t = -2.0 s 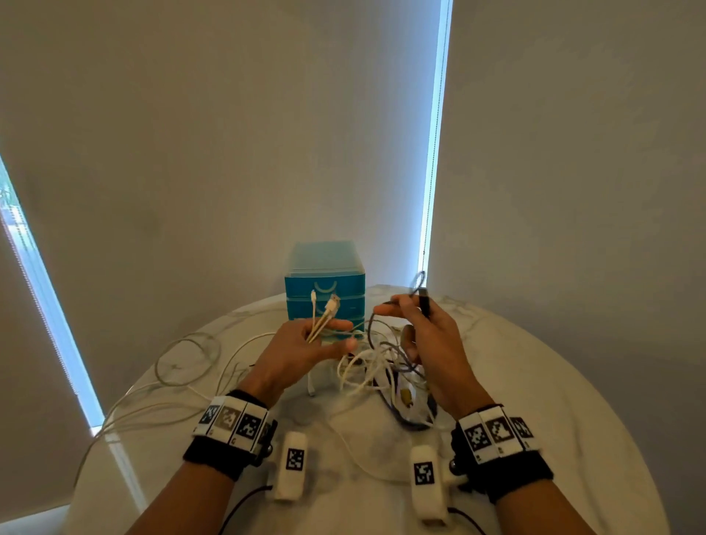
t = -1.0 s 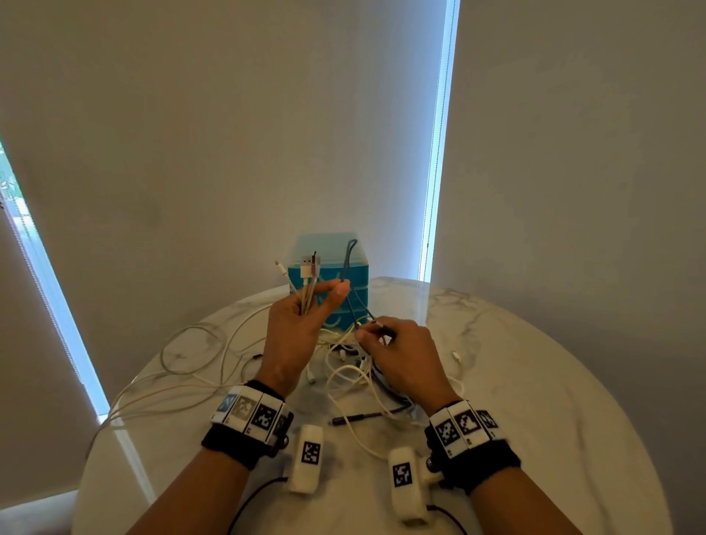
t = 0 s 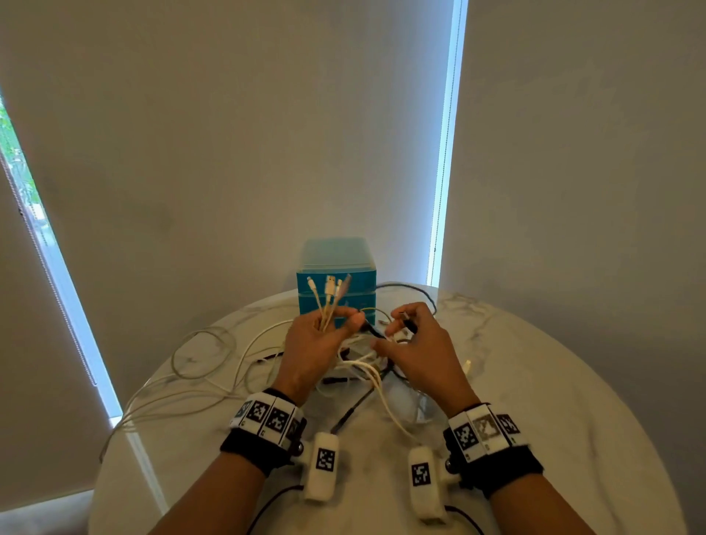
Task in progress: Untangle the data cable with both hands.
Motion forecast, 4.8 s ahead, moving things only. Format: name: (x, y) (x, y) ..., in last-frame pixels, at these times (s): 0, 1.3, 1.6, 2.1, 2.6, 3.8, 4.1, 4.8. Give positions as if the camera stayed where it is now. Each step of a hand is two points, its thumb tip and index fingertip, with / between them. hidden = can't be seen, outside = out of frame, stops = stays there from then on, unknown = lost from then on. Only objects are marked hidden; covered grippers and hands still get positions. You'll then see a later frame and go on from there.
bunch of data cables: (330, 302) (315, 310) (305, 268) (336, 252) (290, 222) (148, 160) (174, 219) (328, 302)
black multi-head cable: (397, 314) (425, 283) (413, 294) (401, 255) (357, 241) (266, 223) (238, 258) (167, 374)
left hand: (360, 314)/(358, 313) (335, 330)/(341, 324) (329, 271)/(336, 273) (380, 269)/(374, 260) (319, 233)/(298, 256) (142, 176)/(188, 196) (168, 229)/(203, 248) (320, 299)/(327, 322)
right hand: (373, 338)/(394, 318) (444, 289)/(439, 278) (421, 293)/(415, 286) (404, 251)/(396, 243) (382, 214)/(393, 211) (224, 150)/(232, 171) (286, 180)/(268, 206) (345, 298)/(337, 297)

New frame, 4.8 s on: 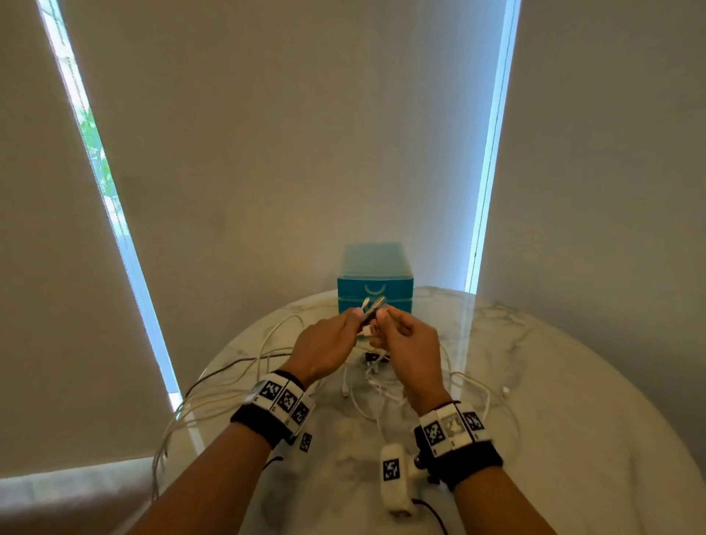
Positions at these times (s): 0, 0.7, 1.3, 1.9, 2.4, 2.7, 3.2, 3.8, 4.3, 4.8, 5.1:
bunch of data cables: (367, 310) (398, 329) (380, 299) (359, 306) (316, 298) (293, 301) (303, 301) (345, 306) (314, 303) (336, 306) (339, 307)
black multi-head cable: (226, 367) (233, 386) (231, 382) (239, 386) (228, 392) (228, 392) (229, 390) (235, 388) (224, 380) (236, 379) (228, 385)
white cable with yellow tie: (455, 396) (455, 396) (455, 396) (414, 316) (376, 338) (386, 312) (402, 349) (377, 355) (417, 339) (377, 364) (388, 332)
left hand: (360, 307)/(365, 328) (380, 313)/(383, 348) (369, 285)/(381, 319) (379, 300)/(366, 330) (338, 290)/(349, 298) (313, 287)/(327, 292) (326, 294)/(336, 298) (368, 305)/(377, 315) (329, 310)/(334, 322) (361, 303)/(367, 317) (361, 299)/(371, 317)
right hand: (384, 308)/(376, 307) (388, 311)/(382, 335) (381, 312)/(398, 321) (452, 319)/(447, 323) (400, 359)/(400, 358) (455, 310)/(457, 327) (477, 316)/(468, 301) (390, 347)/(384, 358) (508, 308)/(515, 289) (393, 327)/(398, 333) (395, 327)/(387, 339)

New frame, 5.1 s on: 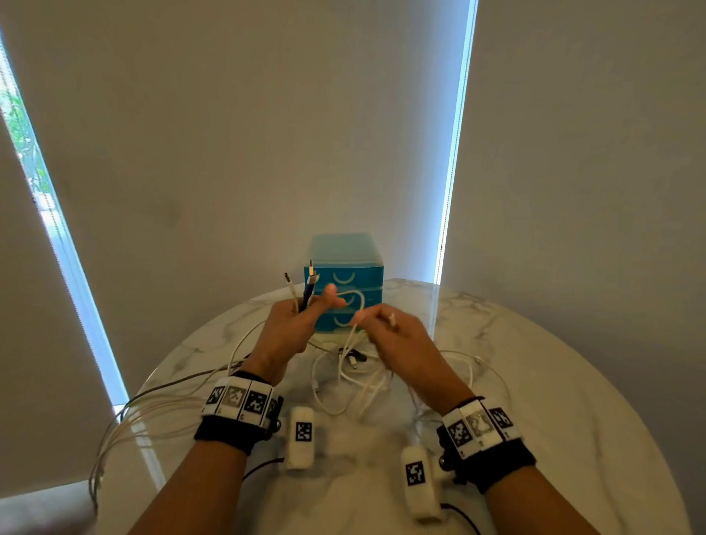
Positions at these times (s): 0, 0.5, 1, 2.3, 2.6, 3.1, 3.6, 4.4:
bunch of data cables: (304, 292) (304, 301) (295, 281) (310, 292) (311, 298) (324, 293) (332, 303) (310, 285)
white cable with yellow tie: (359, 309) (386, 272) (357, 271) (373, 273) (363, 274) (368, 303) (383, 274) (348, 295)
left hand: (329, 283)/(339, 303) (338, 317)/(333, 306) (334, 284)/(332, 282) (325, 295)/(332, 312) (326, 308)/(330, 317) (351, 305)/(349, 298) (358, 313)/(360, 303) (341, 284)/(345, 284)
right hand: (364, 311)/(357, 324) (431, 276)/(421, 292) (348, 326)/(350, 312) (434, 287)/(427, 286) (425, 299)/(420, 301) (387, 308)/(381, 314) (405, 289)/(391, 290) (376, 311)/(356, 317)

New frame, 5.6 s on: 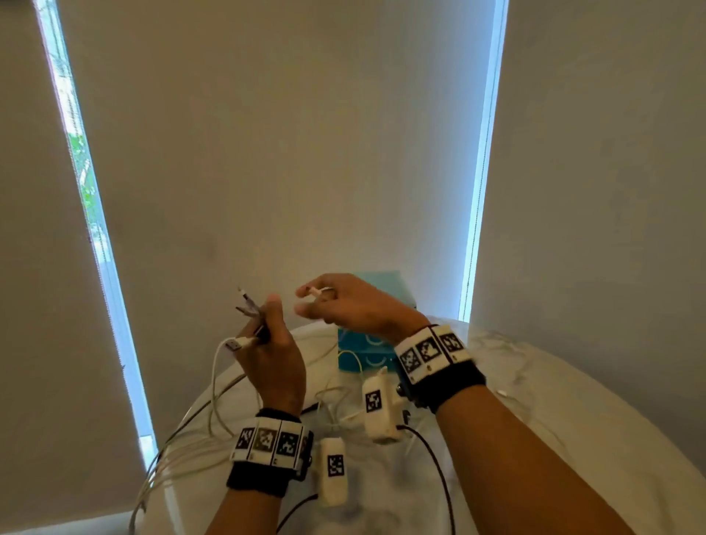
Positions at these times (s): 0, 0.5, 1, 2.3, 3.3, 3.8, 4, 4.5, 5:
bunch of data cables: (254, 320) (363, 348) (346, 330) (354, 327) (334, 321) (354, 334) (357, 336) (377, 364) (352, 340)
black multi-head cable: (204, 406) (207, 425) (214, 421) (211, 417) (216, 415) (229, 416) (228, 416) (230, 420) (227, 424)
white cable with yellow tie: (320, 292) (393, 321) (393, 344) (357, 333) (328, 329) (347, 341) (350, 344) (365, 369) (343, 348)
thick white USB cable: (421, 417) (421, 417) (421, 417) (421, 417) (421, 417) (383, 432) (395, 434) (405, 367) (398, 356)
left hand: (271, 298)/(290, 323) (383, 353)/(382, 377) (377, 335)/(363, 334) (345, 320)/(357, 336) (361, 319)/(350, 333) (380, 334)/(372, 339) (384, 338)/(376, 343) (406, 373)/(391, 387) (383, 337)/(381, 351)
right hand: (298, 302)/(302, 304) (391, 324)/(400, 306) (415, 328)/(416, 324) (353, 336)/(368, 299) (399, 416)/(384, 393) (402, 416)/(405, 398) (406, 413)/(402, 404) (445, 346)/(441, 358) (383, 369)/(395, 366)

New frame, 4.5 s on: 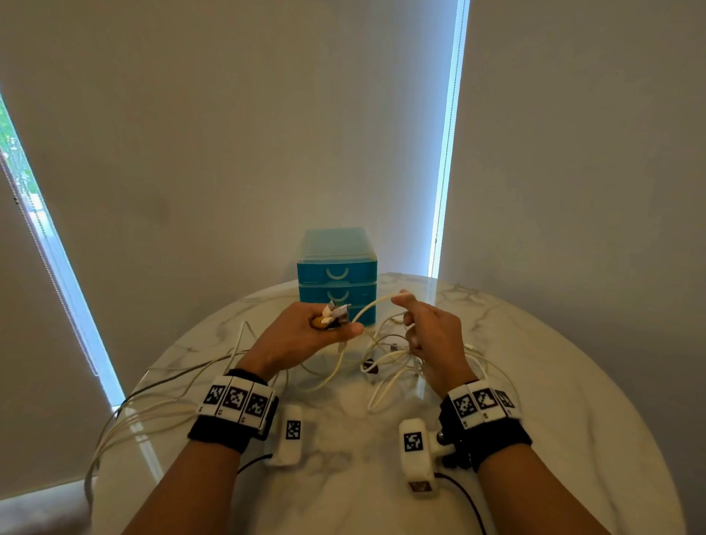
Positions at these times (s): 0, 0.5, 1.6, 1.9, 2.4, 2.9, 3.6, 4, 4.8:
bunch of data cables: (331, 315) (305, 293) (320, 302) (328, 312) (316, 299) (302, 285) (324, 304) (306, 289) (315, 303)
white cable with yellow tie: (319, 321) (296, 301) (312, 308) (321, 319) (310, 308) (297, 296) (318, 312) (300, 298) (306, 310)
thick white USB cable: (359, 317) (341, 307) (444, 316) (429, 324) (350, 306) (347, 311) (342, 280) (342, 333) (363, 347)
left hand: (359, 322)/(346, 337) (336, 288)/(337, 303) (345, 293)/(347, 311) (361, 321)/(364, 319) (345, 300)/(344, 309) (329, 278)/(330, 276) (360, 306)/(356, 299) (337, 286)/(334, 291) (343, 323)/(349, 303)
right hand: (401, 296)/(398, 308) (336, 320)/(351, 317) (399, 311)/(388, 280) (392, 314)/(380, 304) (386, 303)/(381, 289) (351, 329)/(346, 335) (420, 273)/(396, 270) (359, 315)/(354, 307) (418, 287)/(411, 268)

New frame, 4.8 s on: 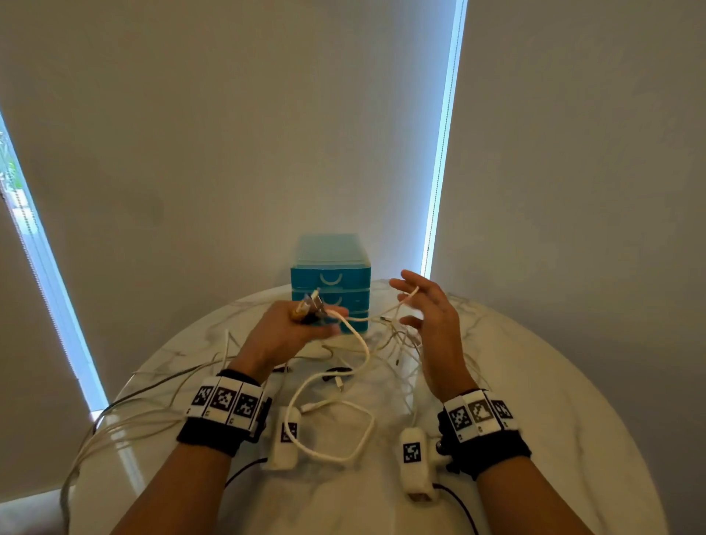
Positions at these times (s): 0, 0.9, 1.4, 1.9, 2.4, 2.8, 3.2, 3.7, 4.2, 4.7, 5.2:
bunch of data cables: (309, 308) (327, 306) (245, 274) (272, 278) (267, 280) (307, 302) (276, 284) (265, 286) (269, 284) (258, 280) (305, 296)
black multi-head cable: (160, 382) (169, 379) (168, 377) (164, 381) (160, 381) (157, 386) (151, 384) (147, 386) (143, 386) (138, 385) (147, 381)
white cable with yellow tie: (299, 314) (318, 315) hidden hidden hidden hidden hidden hidden hidden hidden hidden
thick white USB cable: (362, 353) (364, 326) (329, 297) (348, 279) (336, 308) (360, 358) (356, 324) (350, 331) (329, 321) (382, 269) (334, 247)
left hand: (336, 328)/(342, 309) (357, 307)/(358, 309) (277, 254)/(279, 257) (299, 267)/(302, 275) (294, 267)/(296, 304) (329, 299)/(337, 314) (300, 274)/(314, 286) (291, 276)/(306, 286) (296, 275)/(310, 283) (275, 256)/(297, 281) (345, 296)/(350, 299)
right hand: (412, 294)/(405, 275) (378, 290)/(375, 295) (369, 349)/(384, 338) (419, 295)/(407, 293) (420, 301)/(413, 300) (399, 304)/(390, 290) (451, 281)/(440, 287) (456, 269)/(439, 293) (292, 401)/(300, 399) (414, 253)/(405, 255) (385, 239)/(374, 239)

